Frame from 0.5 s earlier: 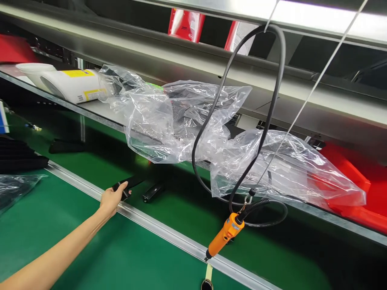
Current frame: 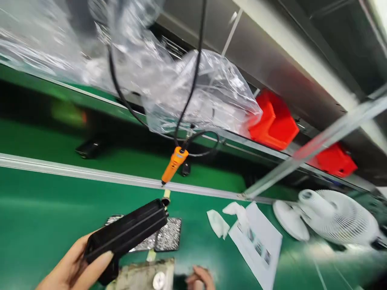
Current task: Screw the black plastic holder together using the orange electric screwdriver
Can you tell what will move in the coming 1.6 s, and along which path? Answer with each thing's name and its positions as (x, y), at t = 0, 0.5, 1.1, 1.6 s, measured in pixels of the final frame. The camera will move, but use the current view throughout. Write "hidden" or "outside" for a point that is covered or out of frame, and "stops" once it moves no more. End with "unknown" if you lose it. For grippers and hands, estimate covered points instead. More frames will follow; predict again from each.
black plastic holder: hidden outside (172, 259) (158, 282)

